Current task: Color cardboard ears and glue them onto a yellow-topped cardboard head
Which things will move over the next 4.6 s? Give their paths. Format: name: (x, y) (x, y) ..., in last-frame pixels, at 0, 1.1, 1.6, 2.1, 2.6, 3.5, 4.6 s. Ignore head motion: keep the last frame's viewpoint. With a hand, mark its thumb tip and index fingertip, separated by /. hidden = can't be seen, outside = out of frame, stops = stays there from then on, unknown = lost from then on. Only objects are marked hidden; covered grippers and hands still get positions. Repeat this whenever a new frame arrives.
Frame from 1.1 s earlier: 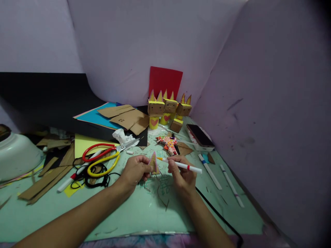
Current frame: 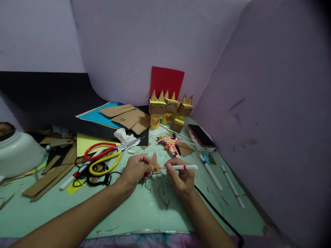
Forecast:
right hand: (168, 163)/(165, 168) (169, 162)/(165, 160) (168, 162)/(165, 162) (166, 163)/(163, 163) (166, 163)/(163, 163) (167, 161)/(164, 160) (165, 164)/(161, 165)

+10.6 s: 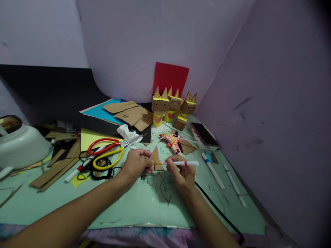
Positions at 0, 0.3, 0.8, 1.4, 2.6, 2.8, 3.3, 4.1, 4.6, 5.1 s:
cardboard triangle ear with pink edges: (156, 156) (156, 158) (159, 160) (157, 165) (151, 162) stops
white marker with yellow-orange tip and red band: (179, 163) (180, 159) (177, 160) (176, 161) (175, 165) (172, 166) (175, 165) (174, 166) (174, 163) (174, 163)
left hand: (156, 161)/(152, 157) (158, 164)/(154, 159) (161, 167)/(156, 162) (156, 157)/(155, 160) (148, 163)/(149, 161) stops
right hand: (170, 159)/(167, 163) (169, 155)/(171, 150) (163, 160)/(168, 154) (161, 162)/(164, 157) (164, 161)/(160, 166) (163, 163)/(159, 169) (163, 162)/(159, 167) (162, 163)/(157, 167) (164, 160)/(159, 163) (164, 160)/(160, 165)

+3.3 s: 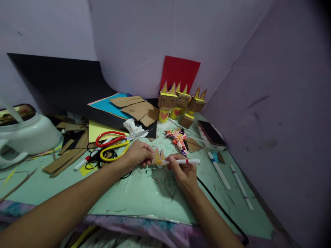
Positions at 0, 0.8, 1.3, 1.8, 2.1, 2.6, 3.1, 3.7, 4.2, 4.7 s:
white marker with yellow-orange tip and red band: (180, 161) (180, 162) (180, 160) (180, 159) (182, 158) (180, 159) (181, 159) (187, 157) (188, 155) (181, 157)
right hand: (169, 158)/(164, 163) (167, 158)/(163, 163) (169, 156)/(165, 158) (170, 156)/(165, 160) (172, 154)/(168, 159) (170, 156)/(166, 160) (171, 155)/(166, 162) (177, 151)/(171, 158) (180, 150)/(177, 153) (171, 154)/(169, 154)

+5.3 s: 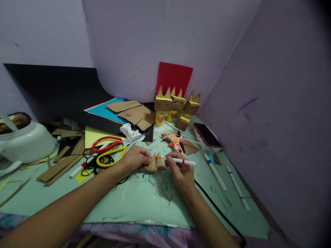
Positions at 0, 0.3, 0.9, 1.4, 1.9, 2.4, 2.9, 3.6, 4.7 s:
white marker with yellow-orange tip and red band: (177, 161) (178, 161) (173, 164) (171, 166) (174, 163) (173, 165) (174, 164) stops
right hand: (169, 157)/(166, 159) (168, 158)/(166, 160) (164, 161)/(162, 166) (162, 163)/(160, 168) (164, 161)/(162, 166) (164, 162)/(163, 168) (165, 161)/(163, 166) (168, 160)/(166, 166) (166, 162)/(163, 167)

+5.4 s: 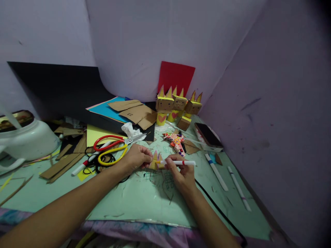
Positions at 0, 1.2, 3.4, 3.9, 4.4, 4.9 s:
cardboard triangle ear with pink edges: (154, 161) (161, 159) (150, 138) (159, 137) (161, 132) (161, 140)
white marker with yellow-orange tip and red band: (176, 163) (185, 155) (202, 162) stops
white marker with purple band: (239, 188) (239, 188) hidden (177, 167) (175, 160) (187, 171)
left hand: (153, 160)/(152, 159) (161, 167)/(161, 166) (158, 142)/(152, 148) (159, 143)/(158, 145) (161, 140)/(161, 140) (162, 144)/(158, 148)
right hand: (168, 159)/(165, 164) (173, 157)/(179, 150) unknown

